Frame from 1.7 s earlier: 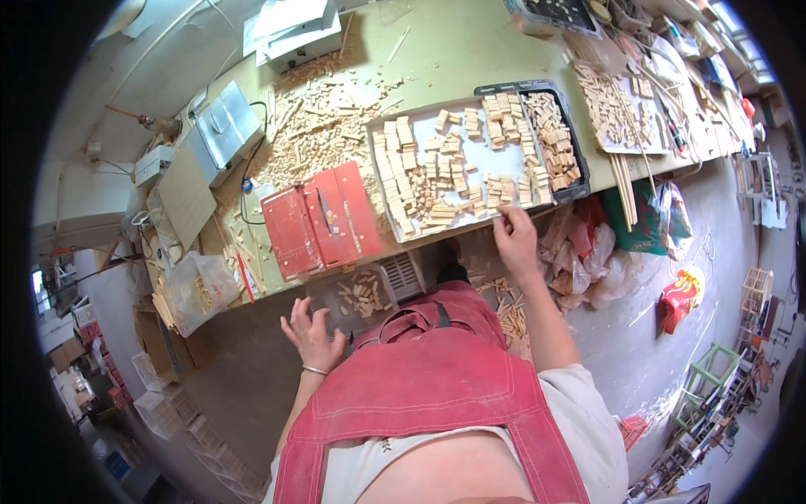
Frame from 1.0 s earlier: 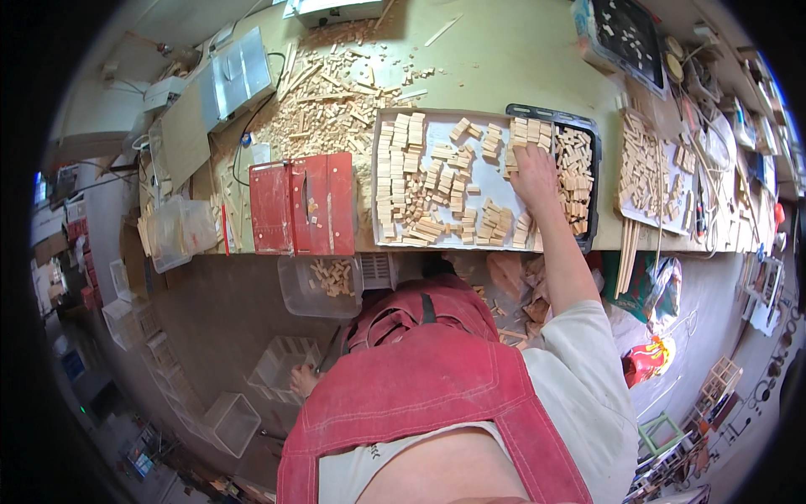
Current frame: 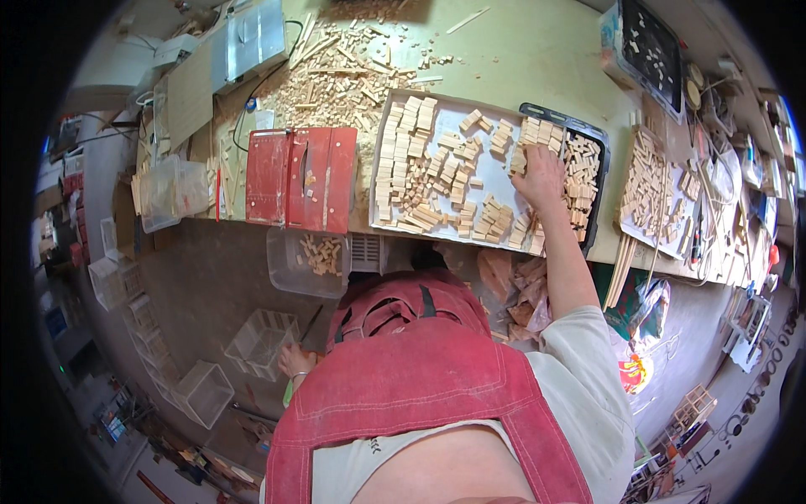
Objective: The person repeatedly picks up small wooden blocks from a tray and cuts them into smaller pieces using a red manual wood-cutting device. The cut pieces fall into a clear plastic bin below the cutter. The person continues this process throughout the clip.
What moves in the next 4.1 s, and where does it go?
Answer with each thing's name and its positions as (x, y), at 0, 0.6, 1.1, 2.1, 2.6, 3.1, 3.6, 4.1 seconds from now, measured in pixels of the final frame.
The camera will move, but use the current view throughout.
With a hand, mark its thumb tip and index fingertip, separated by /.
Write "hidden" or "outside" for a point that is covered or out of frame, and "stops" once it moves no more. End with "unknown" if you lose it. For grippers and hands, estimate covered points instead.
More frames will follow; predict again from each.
row of small wooden blocks: (519, 160) (477, 202) (315, 230) (300, 208) (298, 203) (300, 183) (301, 164) (299, 231)
left hand: (312, 356)/(300, 345) (284, 318)/(269, 306) (302, 243)/(294, 211) (305, 216)/(304, 190) (305, 209)/(303, 186) (306, 191)/(305, 168) (306, 172)/(303, 149) (301, 237)/(300, 212)
right hand: (519, 174)/(526, 151) (471, 205)/(481, 183) (333, 239)/(335, 217) (305, 232)/(327, 194) (320, 239)/(353, 205) (337, 262)/(369, 235) (341, 267)/(373, 240) (386, 277)/(425, 259)

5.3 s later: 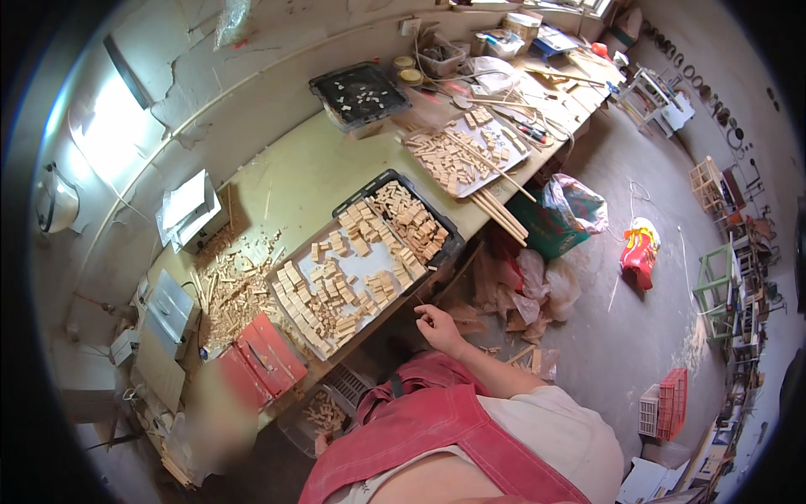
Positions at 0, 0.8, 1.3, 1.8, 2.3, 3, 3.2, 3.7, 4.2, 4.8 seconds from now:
short stack of wooden blocks: (502, 154) (502, 154) (502, 154) (502, 154) (503, 155) (410, 223) (354, 327) (289, 401) (274, 386) (272, 385)
left hand: (338, 440)/(328, 432) (341, 437)/(334, 432) (350, 419)/(338, 418) (358, 410)/(344, 411) (357, 413)/(341, 414) (326, 377)/(308, 372) (353, 366)/(334, 346) (304, 405)/(290, 393) (282, 390)/(268, 379) (283, 388)/(269, 377)
right hand: (417, 322)/(415, 311) (436, 317)/(433, 309) (504, 202)/(505, 198) (504, 168)/(506, 158) (504, 171)/(505, 161) (418, 239)/(418, 224) (371, 334)/(358, 321) (313, 401)/(295, 387) (306, 400)/(286, 365) (316, 407)/(298, 367)

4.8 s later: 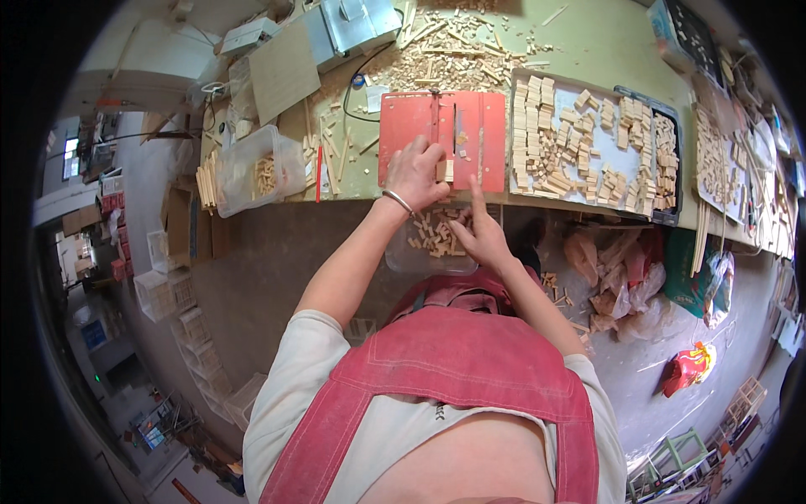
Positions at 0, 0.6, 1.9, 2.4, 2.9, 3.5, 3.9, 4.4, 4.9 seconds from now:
short stack of wooden blocks: (445, 170) (447, 146) hidden hidden hidden hidden hidden hidden hidden
row of small wooden blocks: hidden hidden (645, 143) (645, 143) (625, 136) (625, 162) (513, 209) (458, 205) (445, 171)
left hand: (441, 181)/(438, 158) (439, 158)/(438, 139) (412, 256)/(412, 236) (437, 278)/(431, 257) (462, 311)/(454, 293) (455, 279)/(439, 261) (486, 229)/(482, 194) (452, 213)/(450, 187) (441, 187)/(440, 160)
right hand: (454, 226)/(477, 175) (498, 253)/(524, 215) (553, 253)/(573, 226) (629, 166)/(631, 151) (618, 151)/(617, 142) (607, 171)/(613, 155) (510, 228)/(512, 201) (464, 223)/(468, 189) (438, 213)/(462, 164)

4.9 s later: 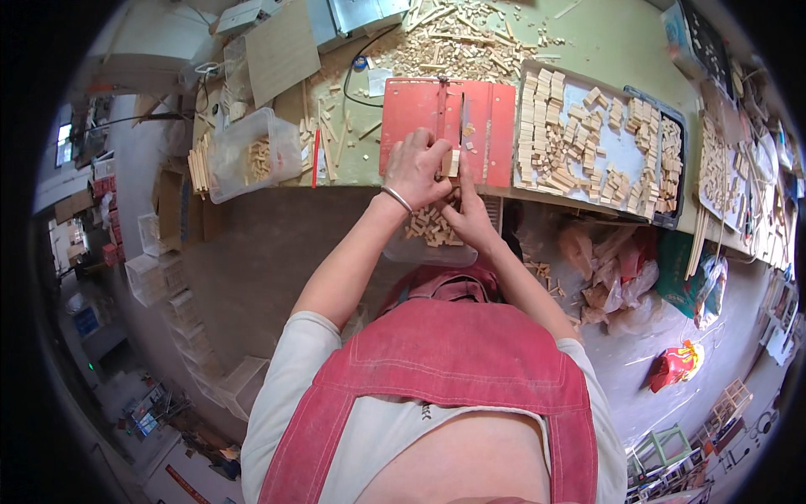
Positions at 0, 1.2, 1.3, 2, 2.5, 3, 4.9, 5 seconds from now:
row of small wooden blocks: (451, 163) (452, 153) (451, 148) (452, 127) (452, 137) (450, 213) hidden hidden
left hand: (444, 177)/(445, 150) (442, 166)/(444, 138) (443, 162)/(444, 134) (441, 142)/(443, 115) (442, 151)/(445, 123) (440, 221)/(442, 192) (422, 295)/(404, 278) (414, 298)/(398, 282)
right hand: (439, 203)/(466, 154) (479, 216)/(500, 181) (485, 221)/(506, 187) (510, 237)/(533, 211) (511, 243)/(534, 218) (461, 216)/(460, 211) (603, 153)/(604, 159) (605, 154)/(605, 157)

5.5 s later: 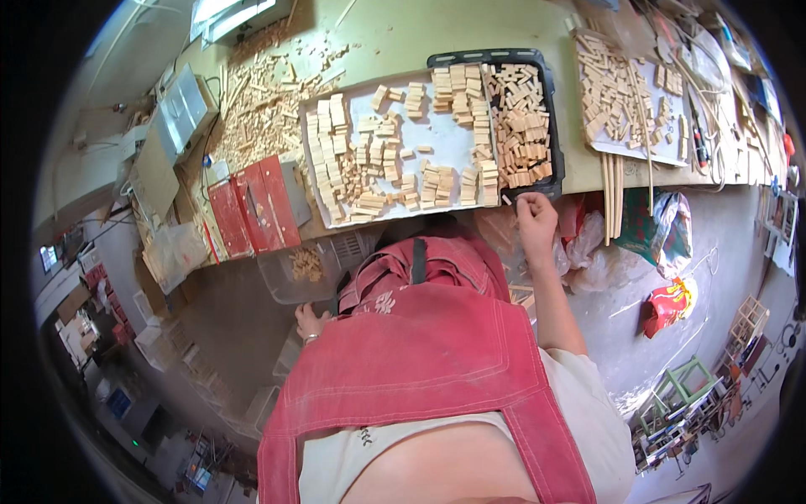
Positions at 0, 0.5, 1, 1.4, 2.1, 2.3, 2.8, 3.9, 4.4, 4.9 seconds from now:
small bunch of wooden blocks: (446, 175) (446, 175) (446, 175) (441, 174) (452, 146) (448, 147) (442, 150) stops
short stack of wooden blocks: (443, 195) (443, 195) (443, 195) (443, 195) (443, 195) (443, 195) (445, 191) (437, 172) (328, 234) (267, 236)
left hand: (328, 314)/(310, 302) (337, 322)/(321, 312) (348, 328)/(333, 321) (356, 336)/(341, 329) (355, 333)/(340, 327) (354, 331)/(340, 325) (356, 330)/(342, 324) (357, 332)/(343, 326) (302, 295)/(285, 285) (277, 239)/(266, 227)
right hand: (516, 199)/(514, 199) (507, 192)/(508, 187) (453, 190)/(454, 175) (444, 187)/(446, 174) (455, 154)/(465, 141) (452, 152)/(461, 140) (450, 196)/(454, 185) (443, 192)/(449, 183) (336, 235)/(338, 222) (282, 232)/(285, 223)

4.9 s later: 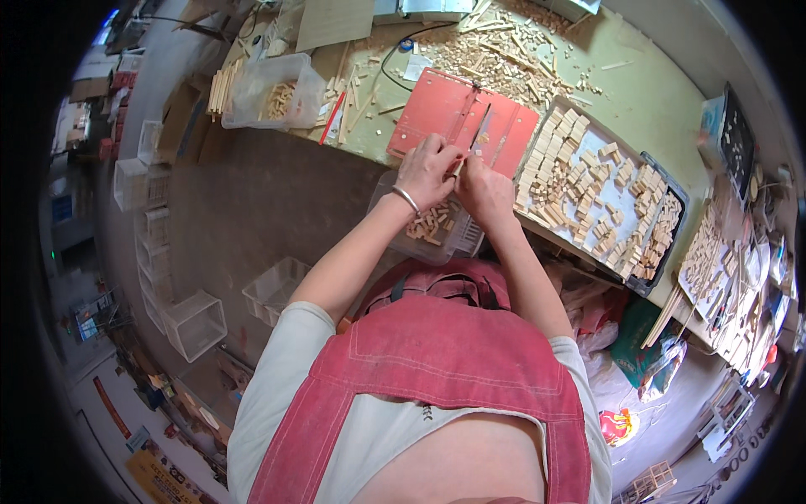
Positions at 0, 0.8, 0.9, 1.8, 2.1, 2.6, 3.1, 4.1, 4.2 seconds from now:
short stack of wooden blocks: (458, 166) (454, 165) (454, 165) (466, 137) (471, 122) (448, 182) hidden hidden hidden
left hand: (454, 177)/(456, 157) (449, 170)/(454, 153) (448, 170)/(452, 154) (457, 142)/(459, 129) (460, 128)/(463, 115) (431, 186)/(440, 171) (393, 240)/(400, 215) (399, 281)/(395, 256) (399, 282)/(396, 256)
right hand: (460, 175)/(471, 169) (436, 207)/(473, 166) (435, 204)/(474, 167) (477, 251)/(513, 232) (479, 255)/(514, 237) (509, 265)/(532, 250) (576, 284)/(582, 277) (614, 257)/(622, 247) (615, 258)/(623, 246)

